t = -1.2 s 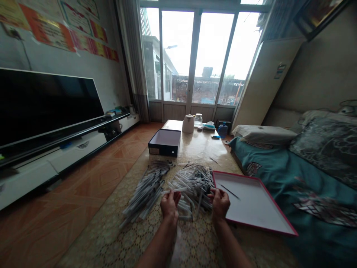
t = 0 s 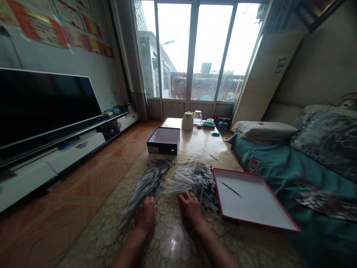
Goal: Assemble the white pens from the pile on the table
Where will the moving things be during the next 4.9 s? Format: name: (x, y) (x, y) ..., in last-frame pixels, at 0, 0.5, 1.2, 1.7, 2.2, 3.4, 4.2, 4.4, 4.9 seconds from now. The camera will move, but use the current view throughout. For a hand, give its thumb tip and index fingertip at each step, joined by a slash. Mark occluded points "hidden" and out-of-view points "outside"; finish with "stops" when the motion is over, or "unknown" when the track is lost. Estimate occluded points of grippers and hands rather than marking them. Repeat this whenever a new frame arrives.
white pen: hidden (164, 209) (173, 212) (173, 204) (169, 212) (185, 228) (174, 209) (175, 213) (174, 214)
translucent white pen barrel: hidden (228, 243) hidden hidden hidden (201, 225) stops
left hand: (156, 205)/(155, 205) (167, 206)/(164, 212) (179, 210)/(174, 214) (178, 200)/(175, 204) (171, 214)/(171, 218) (183, 236)/(181, 235) (175, 210)/(175, 218) (176, 202)/(179, 204) (171, 211)/(171, 212)
right hand: (184, 202)/(180, 200) (185, 205)/(181, 208) (215, 233)/(208, 227) (191, 196)/(188, 198) (190, 214)/(186, 218) (194, 235)/(192, 241) (203, 204)/(201, 209) (202, 186)/(200, 183) (191, 215)/(190, 230)

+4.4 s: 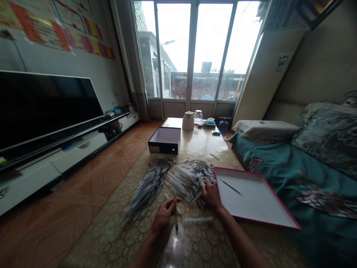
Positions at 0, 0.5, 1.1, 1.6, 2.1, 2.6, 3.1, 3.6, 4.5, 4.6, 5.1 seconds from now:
white pen: (176, 211) (175, 212) (176, 213) (177, 213) (177, 212) (176, 213) (177, 212) (177, 212) (171, 209) (169, 207) (178, 195)
thin pen refill: hidden hidden hidden hidden hidden hidden hidden hidden (192, 209) (194, 204) (208, 182)
left hand: (177, 200)/(180, 202) (172, 210)/(172, 210) (173, 211)/(173, 209) (173, 210)/(174, 210) (173, 210)/(174, 209) (173, 210)/(173, 209) (174, 210)/(174, 209) (174, 210)/(174, 210) (168, 208)/(169, 209) (167, 206)/(167, 207) (179, 189)/(179, 190)
right hand: (203, 185)/(201, 182) (192, 213)/(191, 227) (191, 212)/(191, 224) (189, 219)/(190, 217) (190, 217)/(189, 216) (191, 215)/(190, 223) (190, 217)/(189, 217) (190, 218)/(189, 215) (201, 210)/(199, 211) (205, 204)/(205, 206) (211, 175)/(211, 176)

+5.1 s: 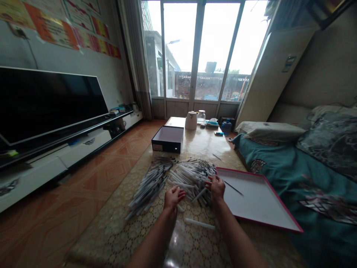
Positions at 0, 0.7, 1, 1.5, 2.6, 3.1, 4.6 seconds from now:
white pen: hidden hidden (164, 198) (181, 215) (187, 221) (188, 220) (178, 212)
left hand: (181, 187)/(180, 188) (158, 200)/(156, 199) (168, 201)/(166, 206) (177, 216)/(178, 213) unknown
right hand: (213, 175)/(213, 176) (186, 221)/(184, 228) (191, 208)/(187, 208) (191, 219)/(189, 223) (192, 226)/(191, 230) (192, 224)/(192, 229) (191, 215)/(191, 226)

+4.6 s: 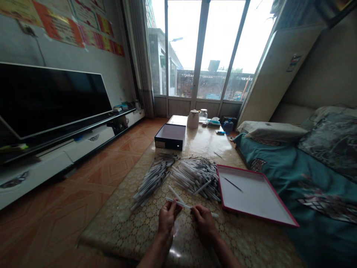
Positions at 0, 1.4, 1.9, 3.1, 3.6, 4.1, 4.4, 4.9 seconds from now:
white pen: (180, 204) (179, 203) (180, 204) (179, 203) (174, 188) (169, 187) hidden hidden
thin pen refill: hidden hidden hidden hidden (203, 194) (206, 194) (193, 205) (195, 205)
left hand: (177, 201)/(176, 200) (178, 201)/(177, 201) (178, 201)/(177, 201) (177, 200)/(176, 201) (174, 185)/(173, 190) (169, 186)/(167, 182) (152, 191)/(153, 189) (156, 189)/(155, 190)
right hand: (192, 206)/(192, 217) (193, 206)/(191, 214) (193, 207)/(191, 214) (194, 208)/(194, 212) (209, 194)/(210, 197) (211, 198)/(209, 195) (200, 209)/(196, 208) (196, 212)/(192, 213)

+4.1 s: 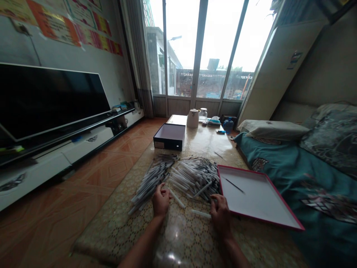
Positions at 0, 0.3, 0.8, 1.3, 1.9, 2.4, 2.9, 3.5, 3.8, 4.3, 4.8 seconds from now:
white pen: hidden hidden (148, 194) (179, 207) (185, 220) (188, 226) (177, 202) (177, 209) stops
thin pen refill: (206, 197) (194, 208) (195, 209) stops
left hand: (169, 188)/(166, 184) (151, 194)/(151, 192) (154, 192)/(153, 193) (171, 202)/(164, 198) (181, 223)/(182, 224) (185, 229)/(184, 232) (181, 195)/(184, 201) (174, 205)/(174, 205) stops
right hand: (212, 201)/(210, 197) (201, 213)/(197, 212) (196, 216)/(192, 217) (192, 220)/(191, 224) (190, 223)/(190, 226) (191, 229)/(191, 233) (200, 198)/(198, 200) (193, 213)/(191, 225) (192, 215)/(192, 226) (192, 215)/(191, 223) (192, 217)/(190, 216)

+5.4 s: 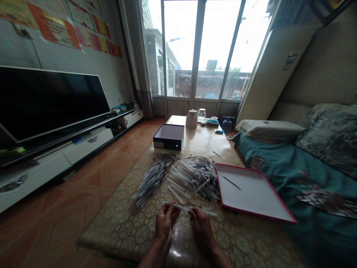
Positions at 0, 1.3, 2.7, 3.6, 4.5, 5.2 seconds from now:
white pen: hidden hidden hidden (178, 204) (185, 213) (169, 195)
left hand: (173, 204)/(173, 204) (175, 203)/(173, 204) (153, 187)/(153, 184) (182, 203)/(180, 206) (182, 218)/(181, 217) (172, 196)/(172, 202)
right hand: (191, 211)/(189, 214) (191, 212)/(190, 213) (199, 205)/(196, 204) (187, 213)/(185, 212) (189, 218)/(188, 221) (207, 190)/(206, 194)

